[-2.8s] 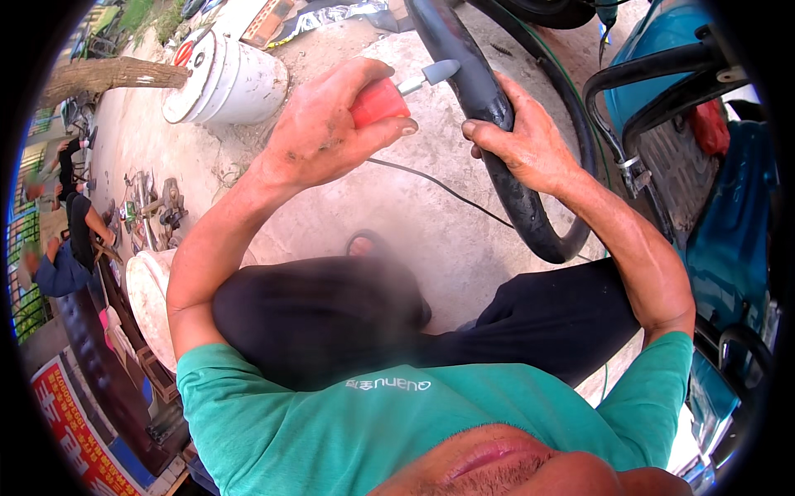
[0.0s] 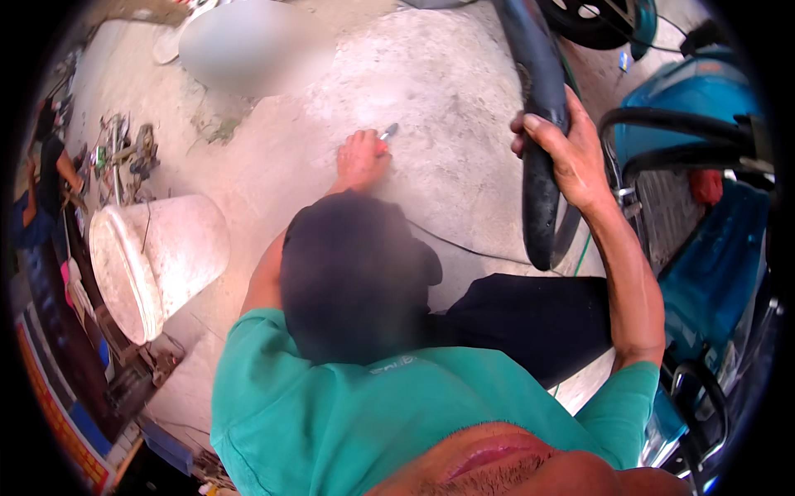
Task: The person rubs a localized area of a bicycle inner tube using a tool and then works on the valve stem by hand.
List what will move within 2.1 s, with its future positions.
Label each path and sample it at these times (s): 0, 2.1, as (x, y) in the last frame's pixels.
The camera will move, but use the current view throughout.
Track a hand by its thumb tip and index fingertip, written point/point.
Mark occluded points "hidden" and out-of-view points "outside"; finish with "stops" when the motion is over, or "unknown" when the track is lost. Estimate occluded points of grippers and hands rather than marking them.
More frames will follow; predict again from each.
black rubber inner tube: (544, 93) (424, 143)
red corded rotary grinder: (380, 143) (377, 163)
left hand: (384, 153)/(374, 135) (413, 142)/(428, 123)
right hand: (527, 117)/(526, 93) (498, 194)/(492, 156)

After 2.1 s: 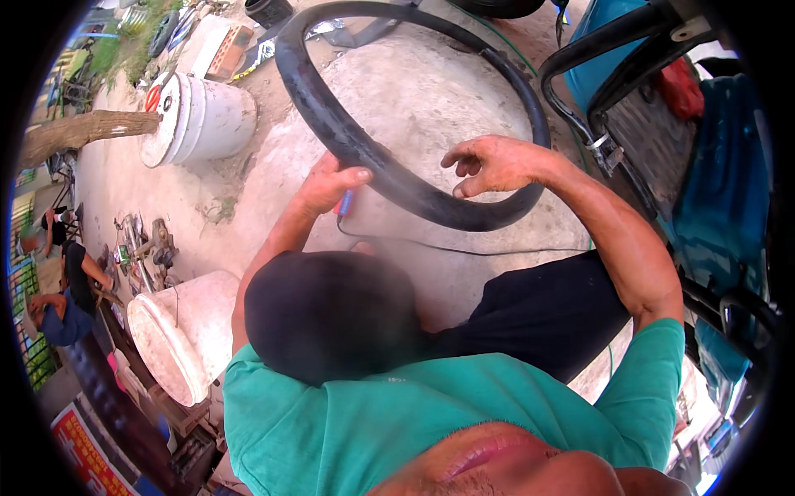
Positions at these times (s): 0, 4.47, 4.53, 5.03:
black rubber inner tube: (379, 171) (415, 144) (414, 146) (410, 153)
left hand: (365, 174)/(381, 152) (252, 180)/(256, 179) (249, 183)/(251, 182) (246, 173)/(246, 172)
right hand: (462, 194)/(451, 161) (569, 8)/(556, 12) (570, 10)/(556, 13) (586, 42)/(580, 35)

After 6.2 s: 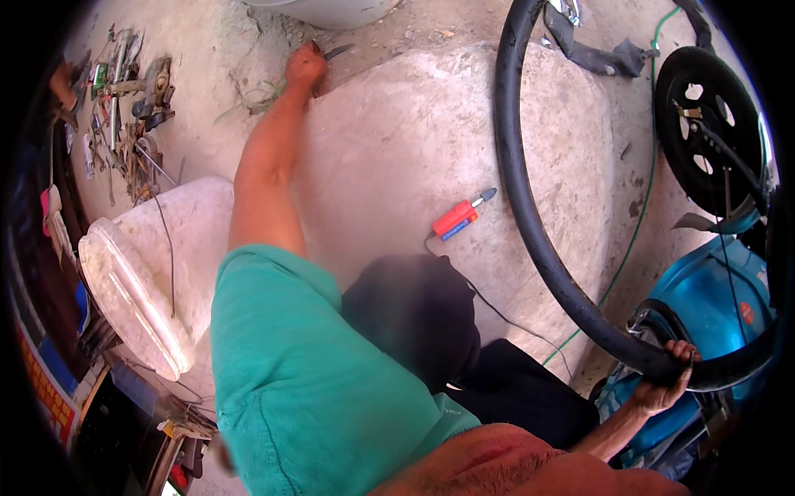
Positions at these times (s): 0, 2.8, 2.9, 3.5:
black rubber inner tube: (527, 226) (618, 373) stops
left hand: (317, 53)/(317, 51) (660, 366)/(669, 362) (659, 367)/(668, 363) (656, 364)/(666, 356)
right hand: (687, 371)/(692, 353) (663, 370)/(666, 350) (663, 369)/(666, 349) (659, 365)/(665, 351)

